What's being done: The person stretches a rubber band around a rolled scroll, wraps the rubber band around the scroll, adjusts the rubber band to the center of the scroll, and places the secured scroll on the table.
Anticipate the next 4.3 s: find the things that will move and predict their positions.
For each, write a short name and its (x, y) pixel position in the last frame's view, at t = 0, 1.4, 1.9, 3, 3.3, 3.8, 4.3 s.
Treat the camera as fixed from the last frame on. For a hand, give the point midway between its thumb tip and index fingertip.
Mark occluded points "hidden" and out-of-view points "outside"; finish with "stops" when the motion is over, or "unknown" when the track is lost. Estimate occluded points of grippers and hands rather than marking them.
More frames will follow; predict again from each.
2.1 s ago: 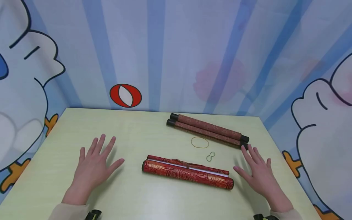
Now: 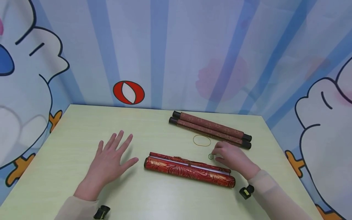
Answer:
green rubber band: (212, 156) (201, 152) (190, 151) (184, 148) (183, 147) (184, 143) (184, 144)
left hand: (138, 145) (163, 146) (180, 144) (181, 145) (179, 144) (182, 141) (183, 141)
right hand: (211, 154) (199, 148) (189, 146) (188, 141) (188, 140) (186, 140) (184, 140)

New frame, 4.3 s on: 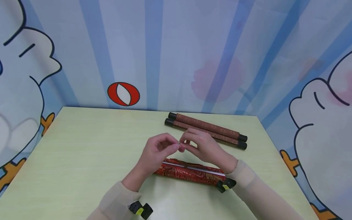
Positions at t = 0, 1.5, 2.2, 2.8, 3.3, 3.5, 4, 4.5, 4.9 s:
green rubber band: (180, 145) (172, 141) (176, 143) (175, 143) (172, 138) (170, 137) (167, 139) (160, 141) (156, 141)
left hand: (179, 143) (174, 135) (179, 141) (173, 132) (176, 132) (175, 131) (173, 133) (168, 136) (164, 136)
right hand: (180, 142) (180, 144) (179, 143) (179, 146) (179, 145) (179, 145) (182, 145) (184, 150) (186, 159)

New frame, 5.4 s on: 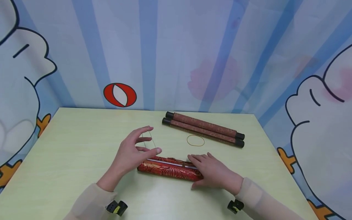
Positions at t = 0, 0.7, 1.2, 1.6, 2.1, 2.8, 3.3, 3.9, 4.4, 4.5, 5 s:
red and gold patterned scroll: (183, 170) (183, 170) (182, 169) (183, 170) (188, 166) (193, 152) (193, 147) (189, 143) stops
green rubber band: (149, 141) (147, 141) (147, 142) (145, 144) (145, 145) (145, 146) (150, 144) (151, 144) (151, 144) (150, 144) (152, 150)
right hand: (189, 165) (190, 166) (190, 167) (191, 168) (196, 162) (201, 150) (201, 144) (199, 140) stops

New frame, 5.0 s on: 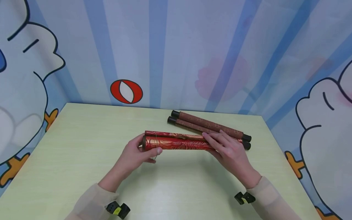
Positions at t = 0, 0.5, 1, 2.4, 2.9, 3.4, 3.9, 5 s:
red and gold patterned scroll: (193, 142) (192, 138) (191, 136) stops
green rubber band: (157, 149) (157, 143) (158, 145) (161, 137) (161, 137) (157, 126) (157, 130) (155, 132)
left hand: (160, 140) (160, 142) (159, 140) (153, 134) (154, 134) (149, 133) stops

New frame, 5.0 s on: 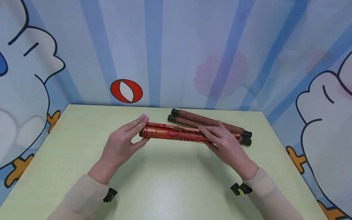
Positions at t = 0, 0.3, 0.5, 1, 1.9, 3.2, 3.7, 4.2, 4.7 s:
green rubber band: (155, 131) (155, 132) (155, 135) (156, 140) hidden hidden hidden hidden hidden
left hand: (149, 129) (151, 129) (152, 133) (154, 139) (153, 134) (154, 128) (153, 128) (152, 129) (150, 129)

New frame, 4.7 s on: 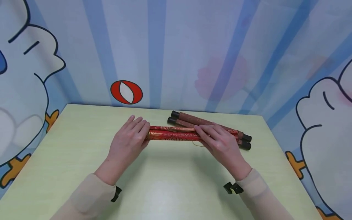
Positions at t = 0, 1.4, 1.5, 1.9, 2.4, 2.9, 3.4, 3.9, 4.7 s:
red and gold patterned scroll: (187, 134) (187, 134) (187, 134) (186, 134) (186, 134) (185, 132) (181, 130) (178, 130) (182, 126)
left hand: (150, 131) (152, 129) (154, 130) (153, 130) (156, 131) (152, 128) (150, 127) (149, 127) (147, 123)
right hand: (196, 132) (195, 131) (195, 131) (194, 131) (194, 131) (193, 131) (196, 130) (193, 130) (195, 124)

